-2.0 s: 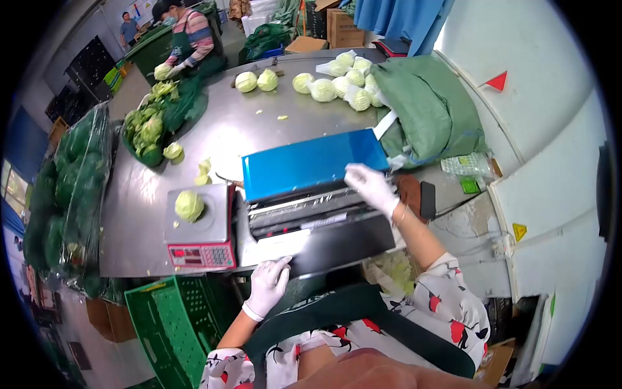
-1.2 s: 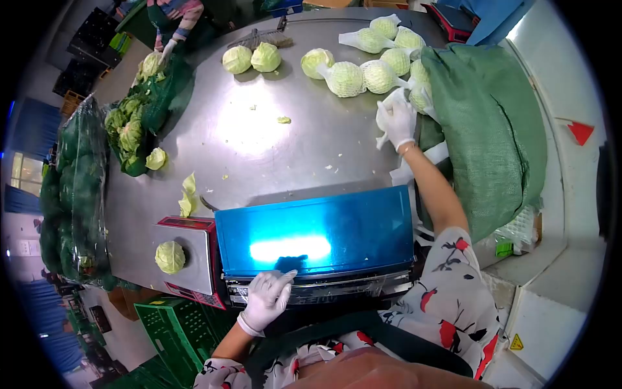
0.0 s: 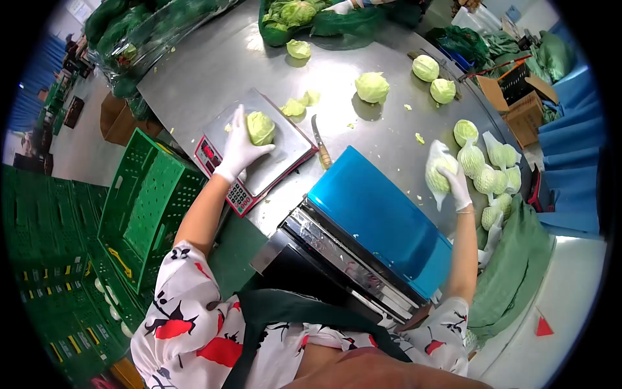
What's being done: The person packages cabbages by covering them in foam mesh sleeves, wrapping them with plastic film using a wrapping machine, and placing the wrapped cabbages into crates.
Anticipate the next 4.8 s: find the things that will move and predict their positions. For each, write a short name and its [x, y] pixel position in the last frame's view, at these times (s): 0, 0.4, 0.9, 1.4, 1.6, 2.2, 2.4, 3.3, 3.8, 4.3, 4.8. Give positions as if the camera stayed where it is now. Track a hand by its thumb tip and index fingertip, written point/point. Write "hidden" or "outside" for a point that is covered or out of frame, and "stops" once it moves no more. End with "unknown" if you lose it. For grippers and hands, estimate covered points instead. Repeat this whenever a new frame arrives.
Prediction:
small pale green cabbage: [259, 128] [223, 138] [145, 164] [184, 120] [188, 116] [197, 136] [198, 135] [373, 215] [406, 265] [370, 219] [373, 221]
small cabbage in foam net: [441, 172] [273, 127] [262, 139] [262, 139] [262, 139] [253, 147] [259, 140] [411, 262] stops
left hand: [270, 144]/[241, 107] [222, 136]/[215, 127] [134, 166]/[135, 155] [189, 117]/[172, 115] [192, 113]/[177, 113] [184, 135]/[189, 128] [183, 134]/[192, 125] [376, 241]/[389, 206] [405, 296]/[436, 265] [373, 246]/[386, 213] [376, 247]/[382, 208]
right hand: [440, 167]/[443, 157] [259, 139]/[300, 98] [269, 103]/[296, 93] [267, 112]/[287, 102] [263, 122]/[283, 104] [249, 138]/[251, 131] [269, 128]/[260, 121] [458, 252]/[465, 248] [449, 273]/[449, 245] [465, 235]/[463, 229] [452, 245]/[452, 244]

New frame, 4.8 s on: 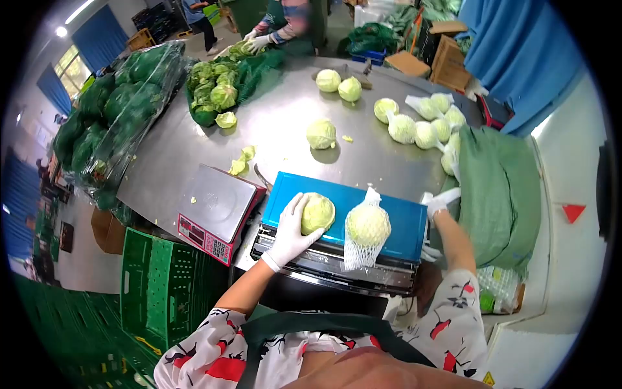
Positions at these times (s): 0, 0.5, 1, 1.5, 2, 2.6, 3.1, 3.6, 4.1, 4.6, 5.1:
small pale green cabbage: [316, 214] [318, 206] [318, 206] [318, 206] [318, 206] [318, 206] [318, 206] [287, 230] [290, 241] [426, 235] [379, 221]
small cabbage in foam net: [367, 225] [367, 225] [367, 225] [367, 225] [367, 225] [367, 225] [367, 225] [367, 225] [367, 225] [370, 224] [336, 218]
white foam mesh sleeve: hidden hidden [459, 173] [305, 278] [281, 275] [298, 275] [312, 210] [294, 221] [292, 242] [426, 237] [380, 218]
left hand: [321, 230]/[306, 196] [303, 234]/[293, 203] [309, 237]/[300, 203] [324, 251]/[332, 252] [271, 266]/[285, 252] [253, 274]/[273, 276] [298, 178]/[302, 184] [282, 194]/[303, 199] [277, 209]/[292, 205] [375, 253]/[392, 217] [333, 222]/[319, 175]
right hand: [427, 206]/[428, 206] [434, 213]/[434, 209] [455, 182]/[461, 173] [337, 228]/[339, 216] [317, 237]/[316, 225] [351, 256]/[332, 257] [333, 214]/[346, 211] [321, 200]/[313, 215] [321, 238]/[310, 226] [439, 244]/[438, 230] [370, 227]/[397, 215]

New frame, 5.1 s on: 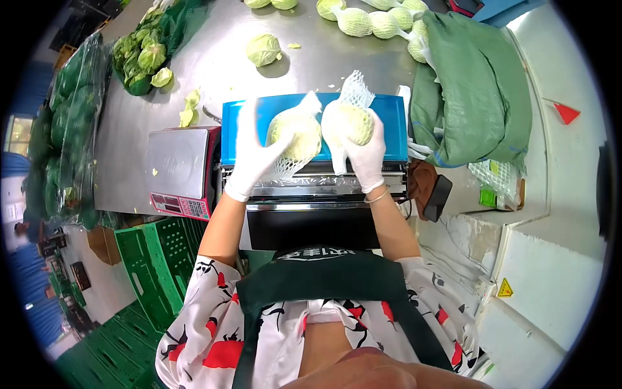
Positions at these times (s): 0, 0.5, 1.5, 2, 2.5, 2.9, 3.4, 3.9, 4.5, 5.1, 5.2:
small pale green cabbage: [348, 124] [336, 135] [337, 138] [337, 138] [334, 132] [331, 130] [334, 247] [337, 232] [347, 255] [281, 285] [272, 272]
small cabbage in foam net: [294, 134] [289, 124] [288, 141] [288, 141] [287, 134] [285, 128] [294, 245] [298, 233] [310, 252] [297, 282] [288, 271]
white foam mesh sleeve: [348, 121] [339, 127] [337, 134] [337, 134] [333, 130] [331, 130] [334, 247] [337, 232] [347, 255] [280, 285] [271, 272]
clear plastic film: hidden hidden [297, 190] [303, 198] [308, 128] [307, 131] [311, 241] [315, 231] [327, 254] [263, 294] [258, 280]
left hand: [290, 139]/[256, 91] [300, 142]/[270, 107] [245, 164]/[224, 141] [251, 215]/[257, 207] [281, 167]/[273, 112] [274, 138]/[277, 119] [280, 234]/[295, 249] [272, 252]/[274, 237] [294, 262]/[297, 258] [247, 270]/[268, 269] [233, 255]/[253, 247]
right hand: [338, 133]/[367, 113] [325, 149]/[357, 121] [375, 151]/[396, 139] [389, 194]/[380, 193] [346, 159]/[346, 103] [341, 135]/[341, 119] [347, 227]/[333, 237] [362, 250]/[359, 246] [344, 259]/[347, 259] [308, 247]/[282, 234] [303, 238]/[275, 228]

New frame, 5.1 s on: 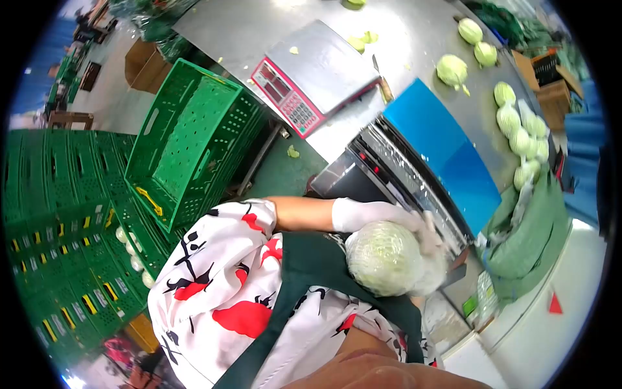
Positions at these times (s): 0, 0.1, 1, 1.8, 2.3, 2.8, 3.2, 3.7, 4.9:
small pale green cabbage: [385, 258] [377, 240] [216, 107] hidden hidden hidden hidden hidden hidden
small cabbage in foam net: [420, 267] [410, 252] [203, 97] hidden hidden [219, 102] stops
large pale green cabbage: [451, 70] [451, 70] [451, 70] [451, 70] [454, 81] [474, 172] [467, 169] [467, 169] [463, 186]
white foam mesh sleeve: [385, 258] [377, 240] [216, 107] hidden hidden hidden hidden hidden hidden
white foam mesh sleeve: hidden hidden hidden hidden [532, 205] [545, 276] [489, 229] [474, 253] [475, 183]
clear plastic film: [394, 260] [385, 242] [211, 105] hidden hidden hidden hidden hidden hidden
left hand: [417, 233]/[426, 244] [395, 206]/[410, 214] [197, 93]/[210, 91] [442, 53]/[424, 39] [468, 73]/[459, 77] [465, 190]/[493, 161] [480, 200]/[490, 189] [450, 235]/[443, 246] [467, 157]/[476, 170]
right hand: [450, 248]/[429, 222] [446, 239]/[421, 211] [381, 155]/[381, 144] [497, 229]/[501, 221] [525, 214]/[532, 201] [559, 239]/[562, 229] [499, 190]/[504, 190] [507, 259]/[493, 242] [508, 175]/[490, 182]

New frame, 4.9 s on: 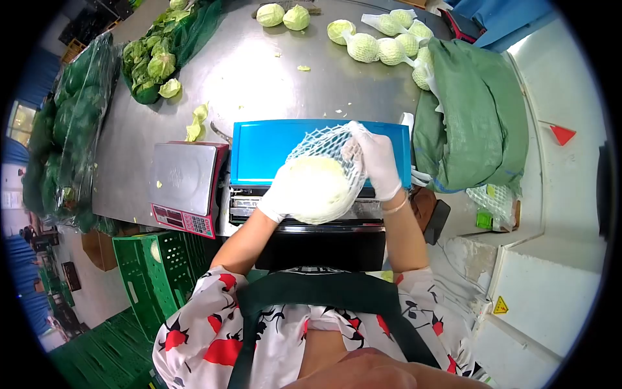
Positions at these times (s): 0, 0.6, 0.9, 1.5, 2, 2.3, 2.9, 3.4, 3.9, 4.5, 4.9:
large pale green cabbage: [316, 187] [332, 164] [332, 166] [332, 166] [326, 173] [322, 270] [317, 258] [324, 274] [305, 288] [135, 270] [157, 282]
white foam mesh sleeve: [325, 173] [332, 159] [333, 161] [333, 161] [326, 172] [322, 270] [318, 258] [324, 274] [305, 288] [135, 270] [157, 282]
clear plastic film: hidden hidden [314, 207] [334, 221] [332, 176] [322, 260] [321, 256] [326, 273] [307, 285] [135, 270] [157, 282]
left hand: [301, 157]/[324, 154] [285, 132]/[292, 122] [253, 210]/[235, 189] [266, 253]/[275, 203] [314, 184]/[312, 153] [305, 270]/[313, 250] [271, 264]/[275, 251] [302, 285]/[299, 285] [298, 246]/[307, 231] [121, 280]/[127, 264] [126, 256]/[127, 256]
right hand: [355, 125]/[346, 150] [343, 168]/[361, 148] [377, 207]/[402, 201] [413, 260]/[410, 227] [345, 171]/[340, 153] [338, 261]/[333, 252] [360, 268]/[359, 268] [324, 275]/[322, 274] [308, 253]/[305, 245] [388, 139]/[384, 133] [370, 54]/[375, 72]

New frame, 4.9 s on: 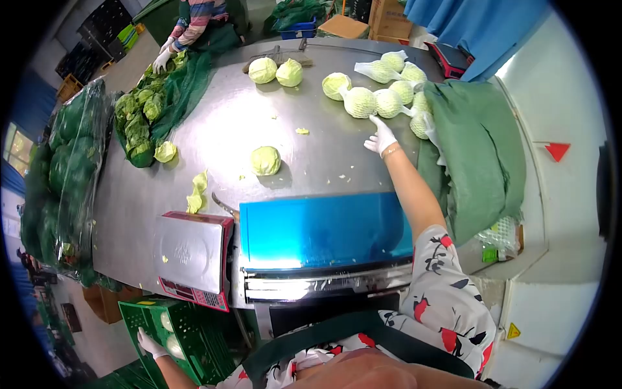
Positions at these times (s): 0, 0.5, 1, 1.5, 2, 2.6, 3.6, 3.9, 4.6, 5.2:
large cabbage in foam net: [360, 102] [358, 104] [353, 182] [340, 230] [340, 230] [333, 229] [328, 331] [326, 337] [314, 363] [168, 360]
clear plastic film: hidden hidden hidden [333, 291] [336, 301] [334, 241] [328, 335] [326, 341] [311, 369] [168, 360]
left hand: [138, 326]/[138, 325] [146, 270]/[146, 263] [329, 212]/[311, 175] [282, 273]/[259, 249] [289, 311]/[294, 302] [329, 259]/[317, 201] [301, 351]/[302, 337] [285, 343]/[294, 341] [298, 343]/[316, 331] [150, 367]/[156, 356]
right hand: [370, 114]/[375, 130] [361, 90]/[359, 94] [372, 177]/[358, 164] [385, 259]/[409, 238] [386, 301]/[382, 295] [344, 258]/[346, 199] [364, 343]/[364, 336] [375, 335]/[372, 341] [318, 332]/[315, 327] [383, 143]/[385, 144]

